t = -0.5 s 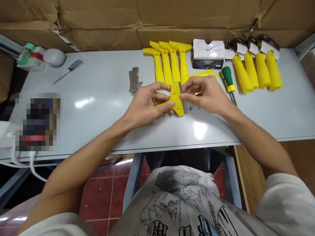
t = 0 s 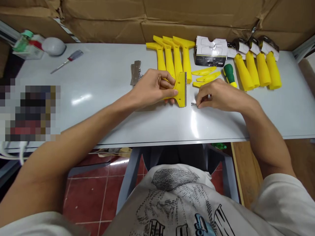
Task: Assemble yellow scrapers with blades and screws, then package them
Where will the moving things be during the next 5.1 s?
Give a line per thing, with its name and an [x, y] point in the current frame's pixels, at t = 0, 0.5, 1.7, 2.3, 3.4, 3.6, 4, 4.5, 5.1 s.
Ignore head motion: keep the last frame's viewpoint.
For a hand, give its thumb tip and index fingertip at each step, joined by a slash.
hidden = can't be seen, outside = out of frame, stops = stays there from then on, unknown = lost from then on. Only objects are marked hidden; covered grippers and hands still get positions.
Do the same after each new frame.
yellow scraper with blade: [163, 92] [163, 99] [164, 94] [158, 96] [154, 106] [152, 107] [153, 104] [155, 104] [156, 102]
small silver screw: [196, 104] [177, 91] [177, 87] [172, 88] hidden hidden hidden hidden hidden
small silver screw: [198, 104] [198, 104] [198, 104] [196, 100] [177, 92] [177, 93] [176, 94] [178, 94] hidden
left hand: [185, 96]/[174, 90] [192, 105]/[171, 96] [189, 99]/[171, 84] [186, 97]/[171, 88] [186, 98]/[177, 94] [183, 100]/[178, 95] [186, 99]/[178, 94] [182, 98]/[182, 92] [181, 98]/[184, 93]
right hand: [200, 106]/[199, 109] [175, 86]/[186, 82] [176, 90]/[184, 78] [200, 102]/[198, 103] [180, 90]/[176, 92] [176, 90]/[179, 91] [169, 97]/[184, 84] [175, 92]/[179, 84] [170, 94]/[183, 84]

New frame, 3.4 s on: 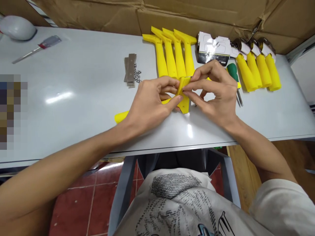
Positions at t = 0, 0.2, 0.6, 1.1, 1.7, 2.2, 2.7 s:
yellow scraper with blade: [155, 107] [154, 107] [156, 105] [157, 104] [159, 102] [157, 102] [152, 90]
green and yellow screwdriver: [235, 81] [235, 81] [235, 81] [235, 81] [235, 81] [248, 63] [263, 39]
left hand: [194, 98]/[182, 93] [189, 99]/[183, 94] [195, 98]/[183, 93] [188, 98]/[188, 91] [187, 97]/[189, 92] [185, 94]/[183, 96] [180, 101]/[184, 100]
right hand: [186, 88]/[180, 91] [182, 89]/[185, 89] [178, 96]/[190, 81] [181, 91]/[185, 82] [180, 93]/[190, 82] [222, 62]/[217, 60] [249, 47]/outside

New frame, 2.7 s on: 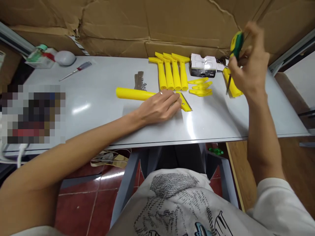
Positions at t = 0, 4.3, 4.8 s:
green and yellow screwdriver: [234, 58] [197, 78] [200, 80]
right hand: [228, 63]/[239, 29] [212, 57]/[208, 43] [198, 69]/[199, 45]

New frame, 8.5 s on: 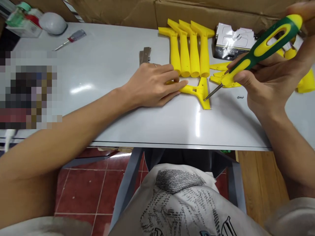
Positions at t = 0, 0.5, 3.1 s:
green and yellow screwdriver: [251, 58] [250, 57] [264, 51]
right hand: [233, 91]/[286, 16] [252, 91]/outside [262, 67]/outside

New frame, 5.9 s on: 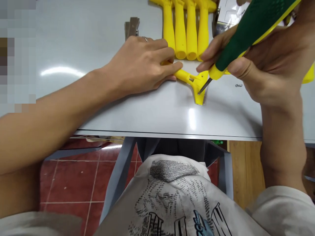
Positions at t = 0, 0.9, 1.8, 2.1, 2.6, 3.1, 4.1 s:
yellow scraper with blade: [170, 69] [171, 79] [174, 78] [180, 81] [183, 89] [181, 73] [179, 71]
green and yellow screwdriver: [244, 38] [257, 26] [255, 32] [276, 27] [302, 2] hidden hidden
small silver screw: hidden hidden [200, 72] [205, 76] [211, 85] [219, 66] [216, 63]
small silver screw: [199, 93] [204, 87] [204, 88] [212, 89] [214, 102] [214, 91] [212, 87]
left hand: [180, 72]/[178, 67] [172, 82]/[169, 82] [177, 83]/[178, 74] [181, 87]/[184, 77] [188, 94]/[189, 84] [184, 77]/[182, 67] [181, 77]/[181, 69]
right hand: [223, 68]/outside [232, 50]/outside [240, 60]/outside [250, 37]/outside [205, 31]/outside unknown

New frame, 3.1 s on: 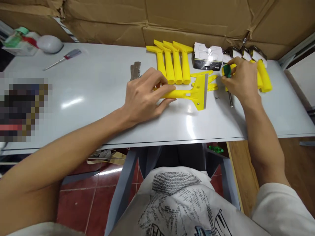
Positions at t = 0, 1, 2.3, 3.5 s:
yellow scraper with blade: [171, 94] [169, 93] [169, 95] [175, 100]
small silver screw: [198, 87] [194, 86] [190, 85] [197, 93]
small silver screw: [198, 104] [195, 102] [193, 102] [198, 111]
left hand: [174, 97]/[172, 89] [171, 97]/[171, 91] [170, 98]/[172, 92] [175, 109]/[179, 96]

